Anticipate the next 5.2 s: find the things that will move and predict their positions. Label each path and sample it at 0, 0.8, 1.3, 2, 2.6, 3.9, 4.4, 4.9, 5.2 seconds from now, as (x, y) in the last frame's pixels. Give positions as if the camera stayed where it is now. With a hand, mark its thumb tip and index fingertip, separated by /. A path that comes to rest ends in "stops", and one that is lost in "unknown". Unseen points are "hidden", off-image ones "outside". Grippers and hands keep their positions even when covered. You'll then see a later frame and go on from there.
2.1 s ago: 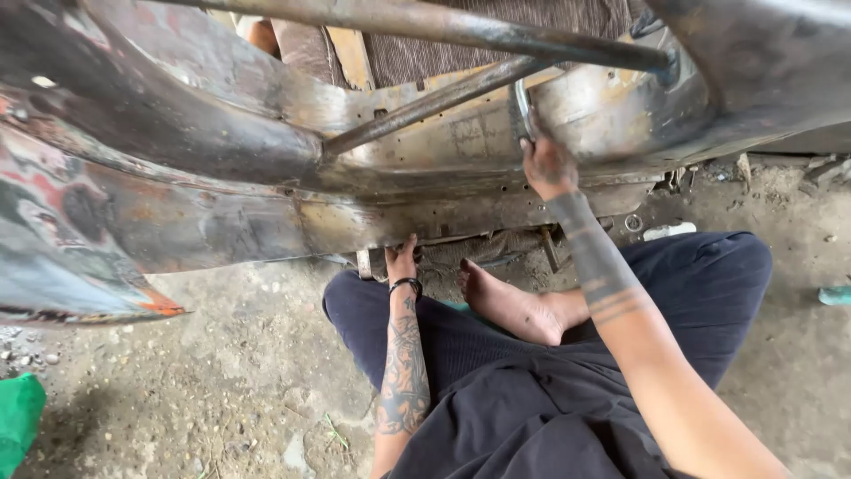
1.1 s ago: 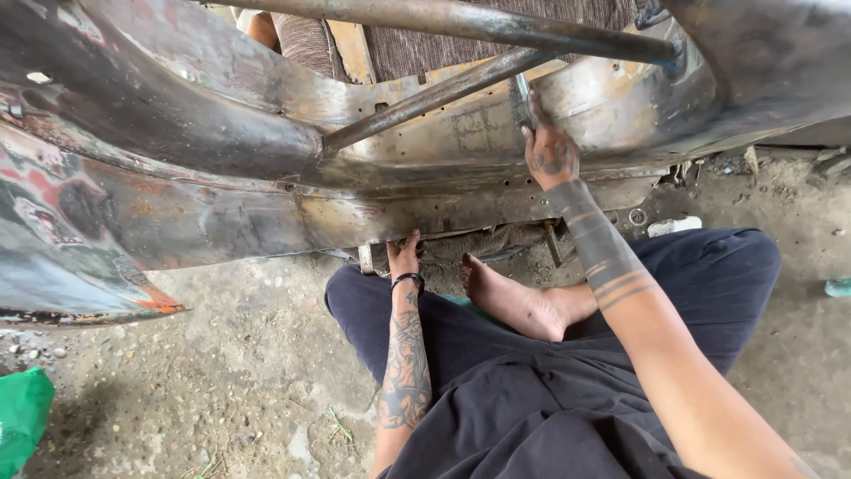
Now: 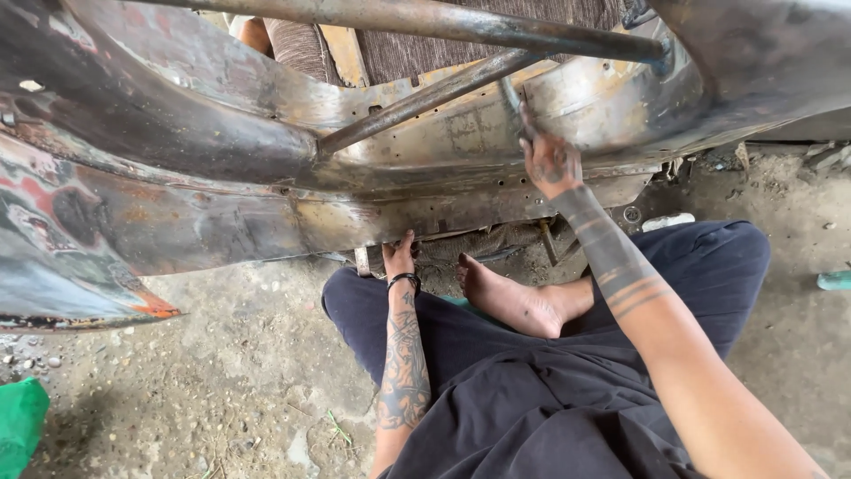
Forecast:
metal wire brush with red and black handle: (523, 117) (520, 111) (534, 107) (604, 222) (609, 204) (596, 200) (569, 149) (565, 169) (579, 136)
left hand: (411, 231)/(395, 234) (413, 231)/(399, 234) (413, 231)/(399, 234) (419, 240)/(402, 243) (512, 184)/(513, 158) (471, 128)/(440, 107) (468, 127)/(432, 128) (462, 132)/(434, 143) (462, 123)/(433, 116)
right hand: (517, 133)/(525, 121) (510, 123)/(518, 100) (534, 126)/(538, 91) (606, 242)/(608, 229) (612, 235)/(612, 211) (598, 239)/(605, 204) (564, 182)/(570, 155) (566, 194)/(567, 172) (572, 171)/(581, 147)

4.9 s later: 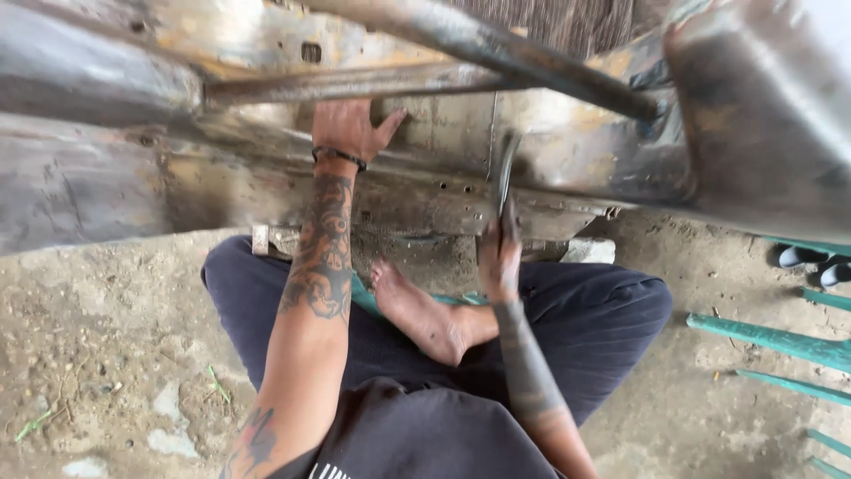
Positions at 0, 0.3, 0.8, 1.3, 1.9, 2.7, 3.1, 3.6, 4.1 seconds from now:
metal wire brush with red and black handle: (504, 189) (528, 154) (504, 211) (505, 180) (503, 178) (512, 171) (502, 177) (499, 210) (515, 159)
left hand: (400, 114)/(366, 117) (402, 102)/(370, 83) (398, 106)/(362, 96) (392, 109)/(351, 103) (393, 103)/(357, 94) (391, 108)/(358, 119) (382, 117)/(359, 124) (391, 111)/(363, 122) (388, 97)/(367, 112)
right hand: (498, 219)/(506, 193) (510, 193)/(529, 165) (489, 241)/(501, 211) (497, 214)/(497, 194) (490, 218)/(503, 190) (500, 210)/(505, 187) (495, 210)/(491, 200) (496, 236)/(505, 216) (502, 197)/(509, 171)

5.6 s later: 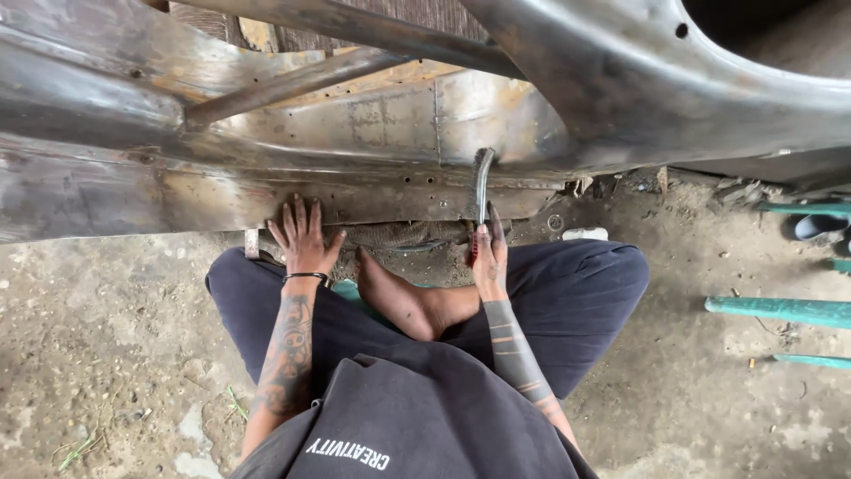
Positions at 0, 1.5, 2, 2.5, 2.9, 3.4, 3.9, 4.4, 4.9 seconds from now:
metal wire brush with red and black handle: (481, 202) (452, 112) (450, 115) (450, 108) (439, 105) (438, 111) (435, 128) (448, 190) (433, 124)
right hand: (485, 228)/(491, 206) (480, 135)/(474, 106) (455, 139)/(461, 139) (453, 130)/(455, 109) (456, 135)/(447, 113) (442, 135)/(446, 122) (440, 151)/(448, 139) (444, 207)/(449, 192) (443, 157)/(449, 122)

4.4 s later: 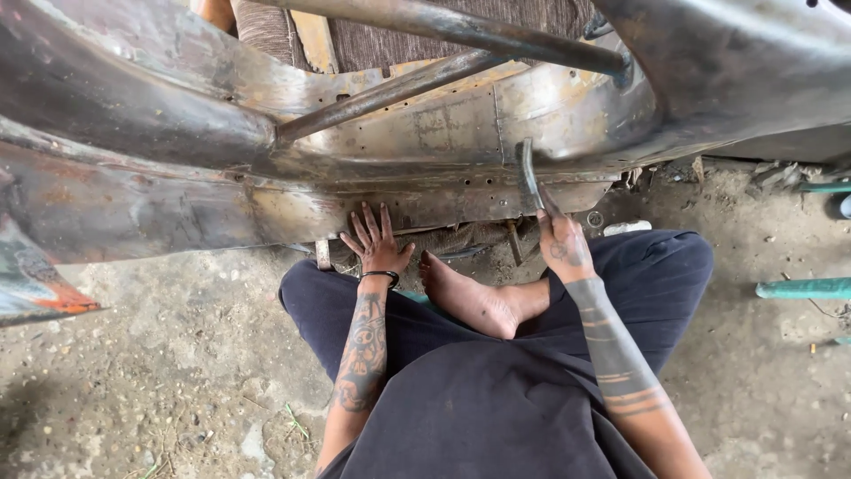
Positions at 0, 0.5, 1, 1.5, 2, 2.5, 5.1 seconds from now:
metal wire brush with red and black handle: (535, 190) (519, 129) (514, 111) (515, 94) (513, 102) (510, 104) (518, 223)
right hand: (534, 207)/(533, 193) (531, 160)/(533, 127) (518, 147)/(518, 107) (507, 113)/(508, 75) (514, 123)/(510, 84) (506, 118)/(506, 91) (510, 240)/(520, 247)

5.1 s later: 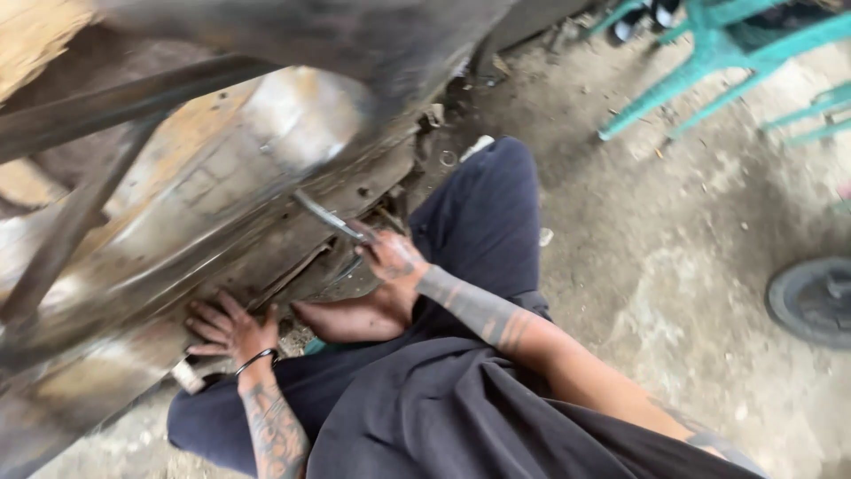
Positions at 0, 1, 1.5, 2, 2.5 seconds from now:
metal wire brush with red and black handle: (340, 226) (342, 198) (356, 192) (273, 164) (324, 221)
left hand: (273, 307)/(215, 292) (259, 311)/(218, 296) stops
right hand: (343, 248)/(359, 245) (358, 226)/(353, 204) (363, 218)/(360, 187) (292, 197)/(272, 169) (336, 248)/(337, 227)

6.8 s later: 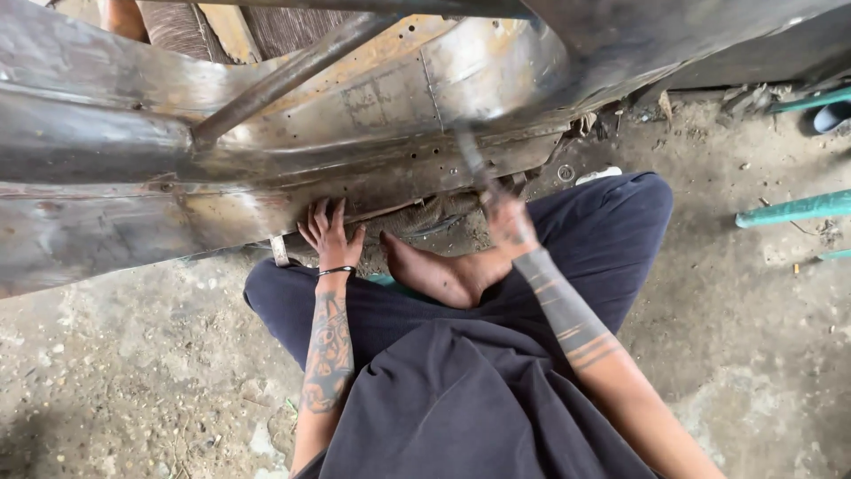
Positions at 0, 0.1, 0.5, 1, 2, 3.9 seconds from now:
metal wire brush with red and black handle: (479, 170) (456, 190) (471, 151) (462, 144) (457, 97) (529, 136)
right hand: (512, 199)/(500, 191) (478, 216)/(470, 196) (480, 184)/(479, 151) (471, 174)/(471, 142) (462, 131)/(460, 104) (526, 173)/(540, 146)

